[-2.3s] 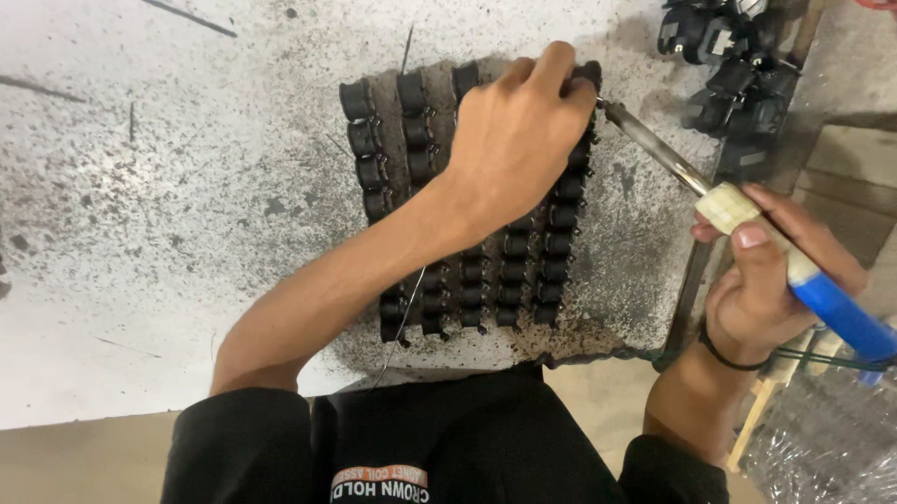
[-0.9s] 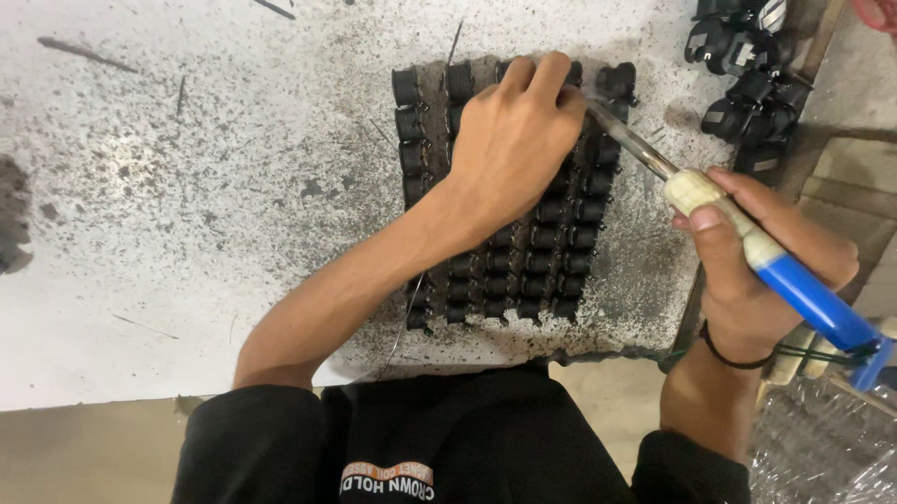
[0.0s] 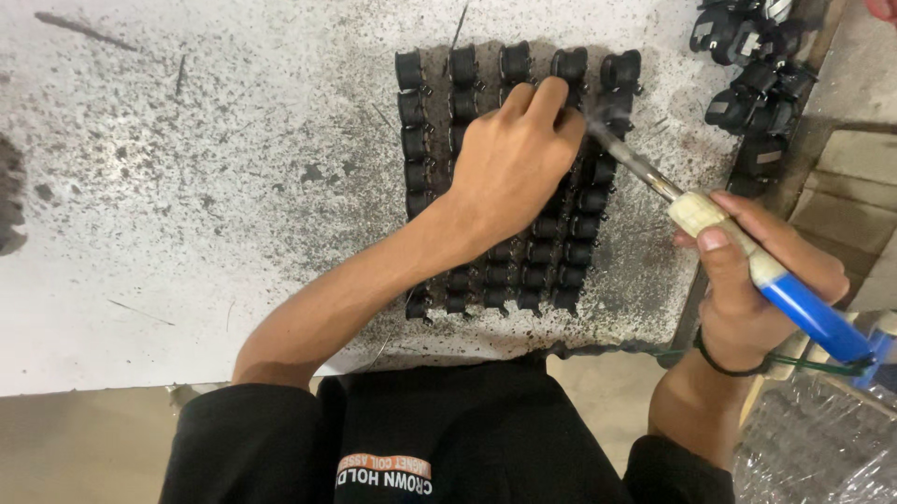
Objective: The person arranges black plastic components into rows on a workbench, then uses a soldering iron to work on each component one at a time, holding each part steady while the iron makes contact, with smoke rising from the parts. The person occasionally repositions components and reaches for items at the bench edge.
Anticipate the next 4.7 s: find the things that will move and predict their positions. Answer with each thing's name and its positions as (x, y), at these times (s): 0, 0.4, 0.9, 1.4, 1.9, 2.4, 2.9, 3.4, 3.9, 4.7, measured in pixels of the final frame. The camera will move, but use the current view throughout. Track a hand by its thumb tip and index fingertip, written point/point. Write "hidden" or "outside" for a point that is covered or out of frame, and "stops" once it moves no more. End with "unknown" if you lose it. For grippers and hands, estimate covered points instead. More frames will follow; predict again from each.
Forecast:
soldering iron with blue and cream handle: (726, 238) (747, 241) (712, 274) (696, 272) (694, 306) (672, 311) (684, 315) (668, 333) (692, 338) (663, 359)
thin solder wire: (411, 300) (425, 306) (388, 339) (407, 318) (563, 180) (577, 179) (561, 181) hidden hidden hidden
left hand: (549, 141)/(553, 129) (546, 135)/(566, 118) (543, 165)/(556, 144) (556, 169)/(572, 148) (525, 196)/(547, 171) (538, 203)/(552, 185) (513, 212)/(544, 182) (532, 231)/(549, 210) (523, 237)/(538, 216) (531, 260)/(551, 236)
right hand: (707, 225)/(721, 199) (730, 226)/(748, 195) (704, 270)/(714, 241) (675, 258)/(705, 232) (695, 306)/(699, 276) (655, 294)/(683, 267) (691, 316)/(697, 282) (655, 322)/(675, 298) (689, 336)/(705, 305) (653, 361)/(674, 330)

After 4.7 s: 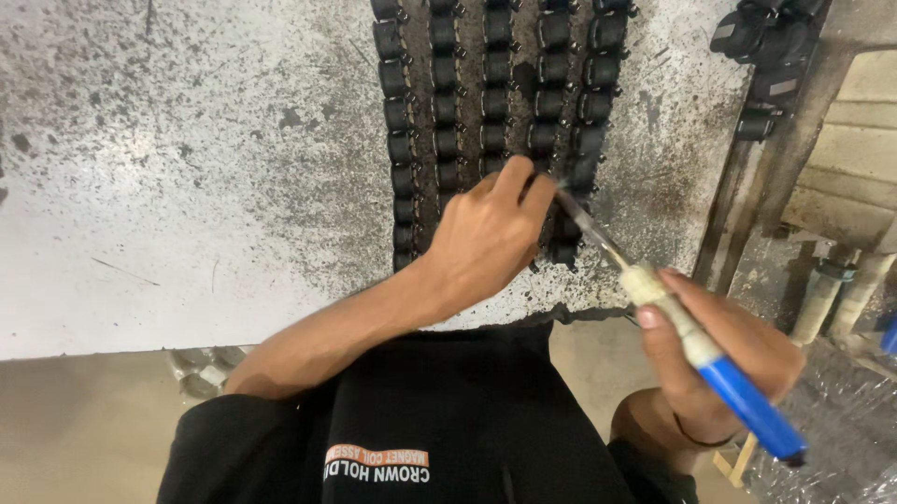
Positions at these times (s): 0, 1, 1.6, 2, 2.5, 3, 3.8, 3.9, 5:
soldering iron with blue and cream handle: (670, 312) (668, 343) (656, 358) (643, 364) (640, 387) (629, 393) (603, 382) (602, 381) (615, 358)
thin solder wire: hidden hidden hidden hidden (491, 265) hidden hidden hidden (505, 241)
left hand: (526, 212)/(546, 184) (521, 231)/(537, 204) (513, 255)/(526, 239) (528, 258)/(537, 240) (498, 271)/(513, 260) (518, 283)/(531, 263) (467, 275)/(481, 260) (471, 275)/(485, 261) (469, 256)/(490, 235)
right hand: (659, 314)/(682, 281) (659, 335)/(678, 304) (650, 357)/(663, 327) (634, 356)/(656, 326) (639, 388)/(652, 360) (616, 380)/(639, 354) (599, 379)/(614, 355) (596, 375)/(612, 352) (608, 355)/(625, 329)

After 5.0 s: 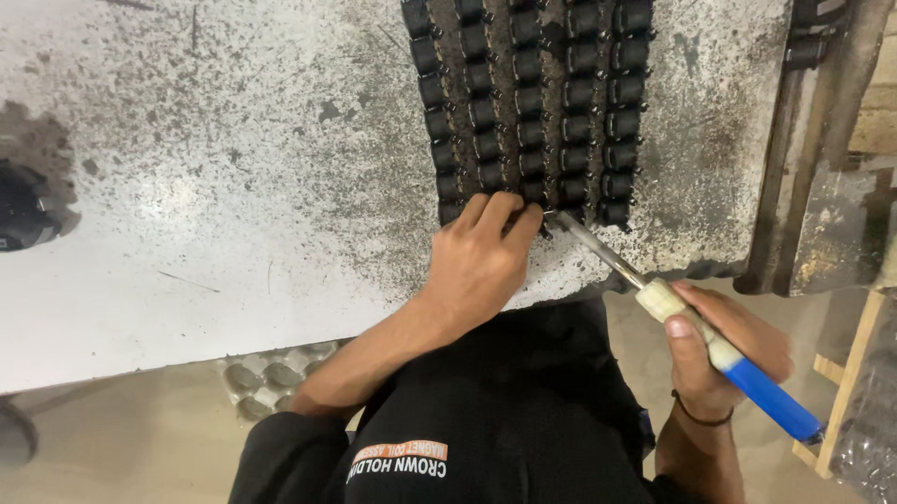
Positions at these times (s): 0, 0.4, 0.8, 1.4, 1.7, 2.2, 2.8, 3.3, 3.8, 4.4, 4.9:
soldering iron with blue and cream handle: (683, 321) (672, 318) (662, 320) (687, 288) (638, 310) (697, 269) (669, 266) (670, 263) (702, 230) (644, 250) (707, 207)
thin solder wire: (548, 213) (548, 205) (548, 197) (549, 184) (560, 177) (539, 147) hidden hidden (394, 311) (419, 314) (402, 299)
left hand: (513, 234)/(532, 208) (517, 236)/(535, 208) (519, 230)/(540, 202) (512, 214)/(534, 181) (519, 218)/(540, 185) (497, 186)/(525, 135) (516, 192)/(532, 153) (526, 198)/(542, 162) (495, 142)/(525, 89) (523, 167)/(538, 132) (501, 115)/(523, 66)
right hand: (675, 317)/(689, 290) (656, 311)/(675, 278) (648, 311)/(664, 281) (677, 281)/(690, 251) (626, 299)/(646, 268) (700, 271)/(703, 239) (649, 264)/(674, 229) (642, 261)/(665, 220) (709, 230)/(717, 198) (626, 241)/(651, 208) (712, 207)/(718, 170)

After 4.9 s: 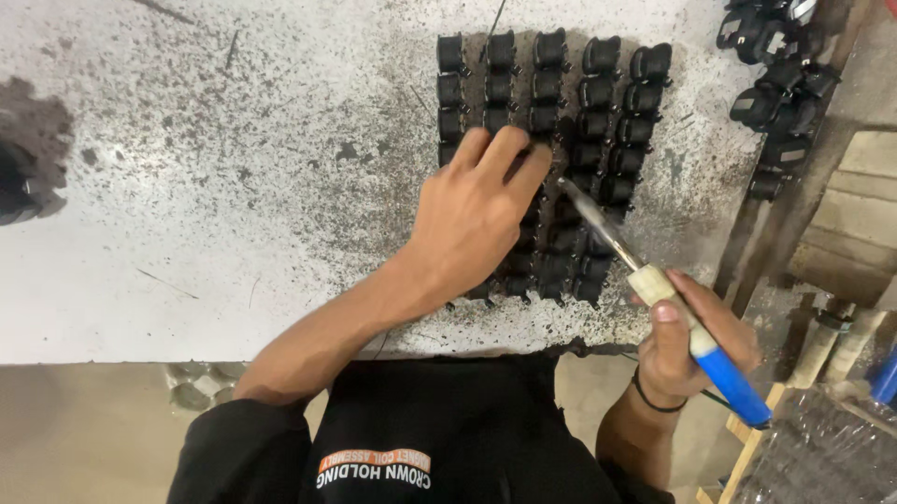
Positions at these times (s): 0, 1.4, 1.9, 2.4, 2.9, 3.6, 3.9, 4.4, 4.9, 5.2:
soldering iron with blue and cream handle: (667, 302) (681, 262) (665, 253) (704, 226) (694, 216) (720, 186) (724, 174) (721, 159) (735, 169) (681, 180)
thin solder wire: (384, 340) (397, 320) (405, 319) (400, 292) (417, 292) (403, 264) (421, 268) (429, 274) (381, 318) (395, 314)
left hand: (506, 187)/(534, 153) (521, 170)/(537, 149) (537, 171)/(554, 141) (524, 109)/(551, 76) (546, 128)/(558, 103) (532, 50)/(557, 20) (535, 87)/(555, 65) (548, 98)/(570, 58) (459, 59)/(479, 38) (491, 93)/(505, 72)
right hand: (671, 305)/(681, 272) (674, 261)/(689, 237) (648, 250)/(680, 214) (702, 226)/(719, 206) (669, 201)/(699, 172) (715, 182)/(727, 157) (709, 161)/(725, 133) (691, 149)/(720, 112) (735, 157)/(743, 125) (679, 176)/(684, 154)

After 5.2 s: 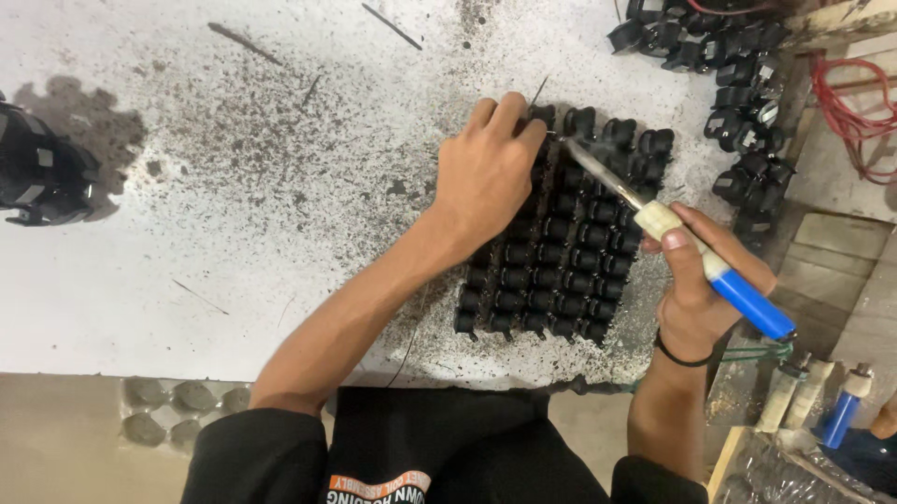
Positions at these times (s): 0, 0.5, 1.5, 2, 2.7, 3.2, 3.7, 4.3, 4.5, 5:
soldering iron with blue and cream handle: (678, 239) (680, 223) (669, 260) (665, 254) (655, 291) (651, 286) (691, 300) (650, 322) (644, 316) (637, 313)
thin solder wire: (412, 343) (422, 335) (405, 358) (406, 359) (398, 357) (399, 364) (397, 368) (399, 365) (399, 366) (398, 375)
left hand: (519, 151)/(532, 135) (535, 152)/(546, 137) (521, 186)/(531, 172) (526, 185)/(537, 165) (502, 196)/(522, 171) (525, 215)/(534, 196) (501, 202)/(516, 183) (517, 229)/(523, 219) (519, 231)/(529, 216) (514, 232)/(525, 210)
right hand: (678, 235)/(680, 218) (663, 210)/(679, 192) (660, 254)/(670, 233) (651, 244)/(668, 223) (659, 285)/(668, 258) (639, 277)/(659, 257) (675, 293)/(685, 265) (642, 315)/(650, 292) (635, 308)/(651, 282) (631, 309)/(652, 285)

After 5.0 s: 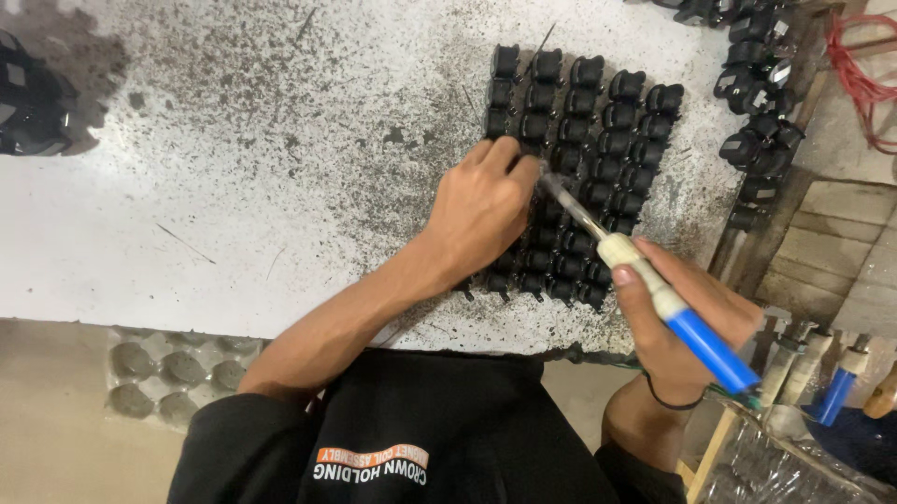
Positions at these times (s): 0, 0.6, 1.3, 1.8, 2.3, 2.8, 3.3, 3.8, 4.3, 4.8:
soldering iron with blue and cream handle: (639, 273) (634, 308) (638, 309) (635, 306) (640, 309) (626, 335) (598, 341) (621, 360) (606, 366) (620, 363)
thin solder wire: (391, 336) hidden hidden hidden hidden hidden hidden (509, 245) (512, 244) (516, 242)
left hand: (515, 193)/(527, 169) (509, 220)/(522, 202) (508, 220)/(520, 200) (511, 224)/(524, 203) (506, 207)/(515, 190) (498, 243)/(513, 223) (509, 250)/(521, 227) (472, 270)/(497, 232) (502, 279)/(514, 253) (500, 253)/(501, 240)
right hand: (633, 268)/(656, 245) (626, 301)/(640, 274) (624, 295)/(646, 274) (617, 294)/(638, 274) (623, 299)/(642, 268) (619, 329)/(635, 306) (571, 333)/(591, 312) (620, 357)/(631, 330) (596, 357)/(617, 329) (603, 357)/(623, 332)

